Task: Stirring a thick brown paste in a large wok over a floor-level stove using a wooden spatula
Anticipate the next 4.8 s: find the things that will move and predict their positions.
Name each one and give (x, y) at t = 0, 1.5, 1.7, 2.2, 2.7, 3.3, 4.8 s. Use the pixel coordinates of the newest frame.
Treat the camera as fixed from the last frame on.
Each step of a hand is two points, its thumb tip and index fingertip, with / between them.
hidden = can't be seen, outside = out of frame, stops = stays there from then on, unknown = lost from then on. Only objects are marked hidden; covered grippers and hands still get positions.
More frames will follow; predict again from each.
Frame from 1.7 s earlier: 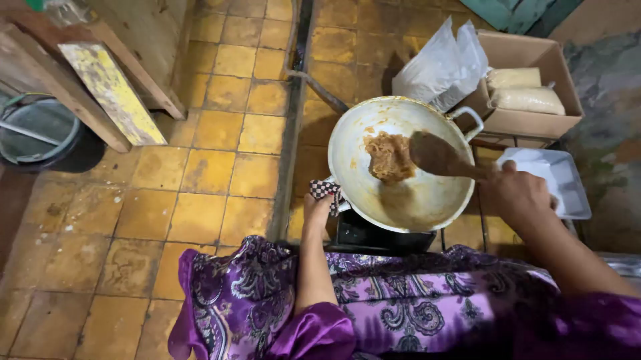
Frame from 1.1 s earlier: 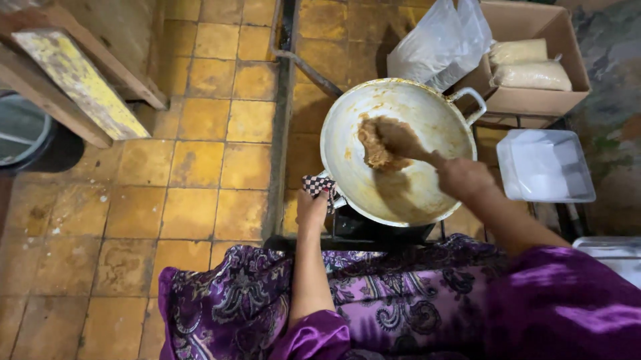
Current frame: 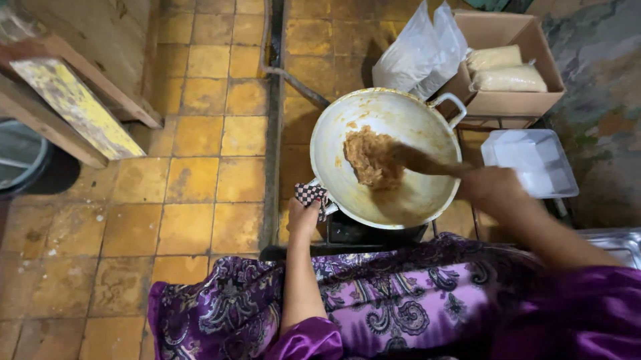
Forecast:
wooden spatula: (446, 168) (453, 147) (451, 156) (388, 188) (411, 168) (411, 168) (396, 169)
right hand: (466, 185)/(456, 178) (471, 151)/(471, 147) (466, 163)/(462, 150) (398, 196)/(408, 200) (415, 166)/(402, 174) (431, 182)/(447, 195) (401, 179)/(407, 185)

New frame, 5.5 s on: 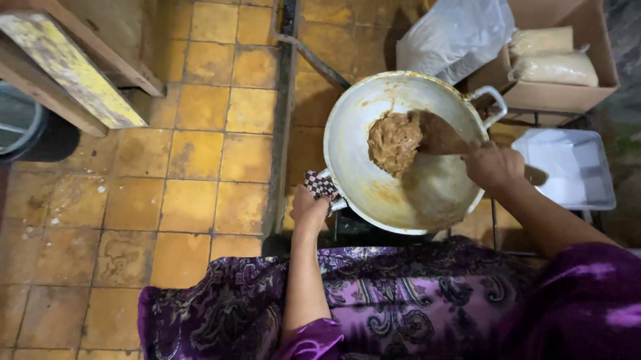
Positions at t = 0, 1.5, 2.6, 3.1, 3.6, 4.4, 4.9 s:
wooden spatula: (466, 150) (492, 150) (432, 179) (426, 185) (517, 145) (403, 156) (448, 167)
right hand: (463, 155)/(469, 147) (499, 157)/(508, 148) (434, 171)/(419, 178) (427, 186)/(415, 199) (529, 151)/(535, 155) (410, 152)/(393, 165) (448, 164)/(428, 181)

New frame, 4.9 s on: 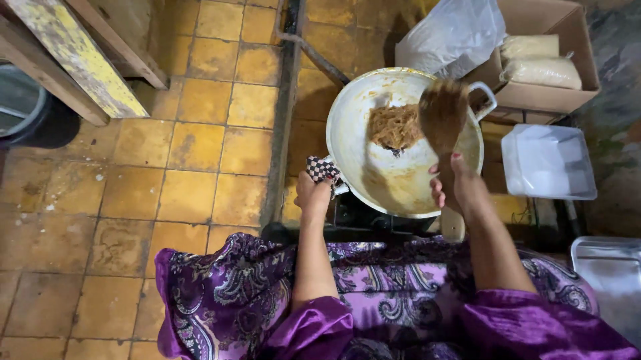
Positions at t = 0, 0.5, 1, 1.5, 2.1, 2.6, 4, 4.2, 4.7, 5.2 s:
wooden spatula: (446, 155) (459, 164) (475, 150) (422, 109) (473, 144) (486, 148) (448, 114) (422, 110) (466, 105) (441, 104)
right hand: (446, 152)/(426, 169) (470, 186)/(462, 170) (479, 154)/(491, 154) (442, 121)/(424, 112) (484, 147)/(481, 146) (500, 160)/(503, 160) (461, 116)/(467, 123) (425, 113)/(427, 111) (475, 109)/(479, 107) (458, 102)/(457, 108)

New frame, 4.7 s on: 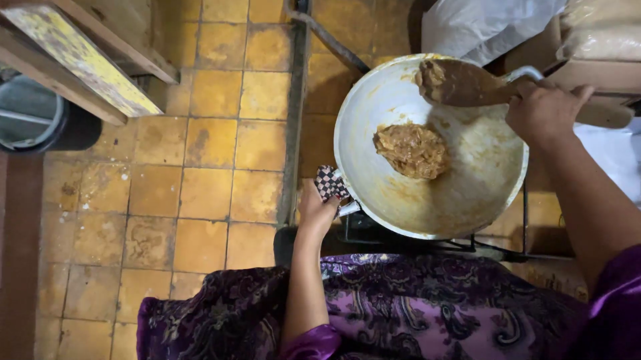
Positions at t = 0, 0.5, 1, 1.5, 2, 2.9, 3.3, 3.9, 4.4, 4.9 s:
wooden spatula: (506, 93) (472, 94) (472, 115) (482, 117) (537, 133) (480, 156) (491, 159) (562, 165) (560, 169) (513, 179)
right hand: (517, 98)/(522, 94) (494, 92)/(492, 99) (488, 122)/(484, 122) (490, 116)/(500, 124) (547, 141)/(548, 131) (482, 149)/(463, 165) (498, 153)/(477, 171) (548, 176)/(562, 166) (508, 177)/(541, 168) (481, 189)/(480, 158)

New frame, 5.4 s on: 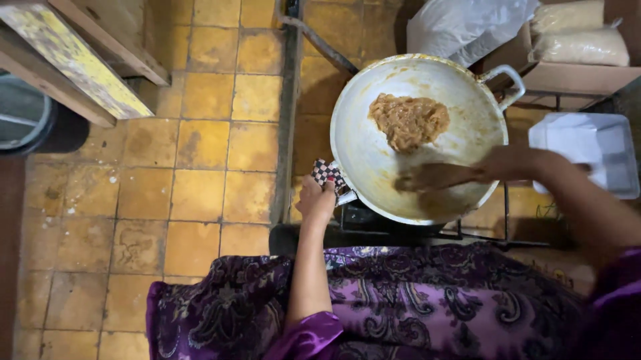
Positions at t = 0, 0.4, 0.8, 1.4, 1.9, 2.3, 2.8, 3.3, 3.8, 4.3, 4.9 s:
wooden spatula: (471, 174) (478, 182) (479, 178) (478, 190) (465, 162) (417, 179) (455, 163) (474, 165) (405, 180) (406, 164) (531, 153)
right hand: (460, 175)/(471, 178) (484, 181)/(484, 174) (488, 178)/(484, 180) (493, 190)/(500, 195) (459, 170)/(460, 155) (415, 178)/(417, 173) (459, 159)/(457, 176) (507, 194)/(482, 173) (423, 186)/(417, 180) (418, 172)/(426, 176) (540, 158)/(547, 152)

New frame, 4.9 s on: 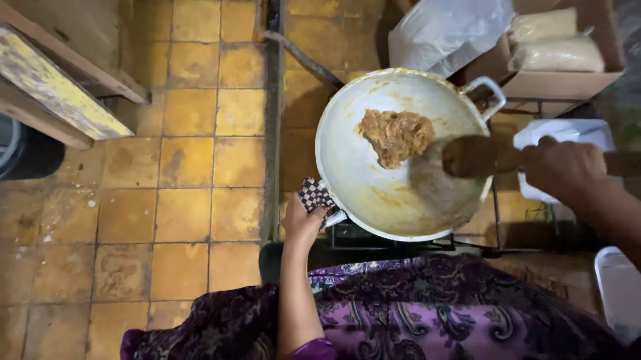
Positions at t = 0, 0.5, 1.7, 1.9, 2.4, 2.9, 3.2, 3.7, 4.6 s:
wooden spatula: (516, 159) (466, 128) (430, 143) (464, 162) (508, 148) (431, 120) (449, 178) (431, 177) (467, 177)
right hand: (526, 165)/(531, 158) (465, 138)/(462, 126) (454, 146)/(437, 135) (482, 173)/(467, 159) (526, 160)/(524, 152) (438, 128)/(439, 122) (455, 187)/(447, 175) (440, 183)/(433, 170) (470, 183)/(470, 174)

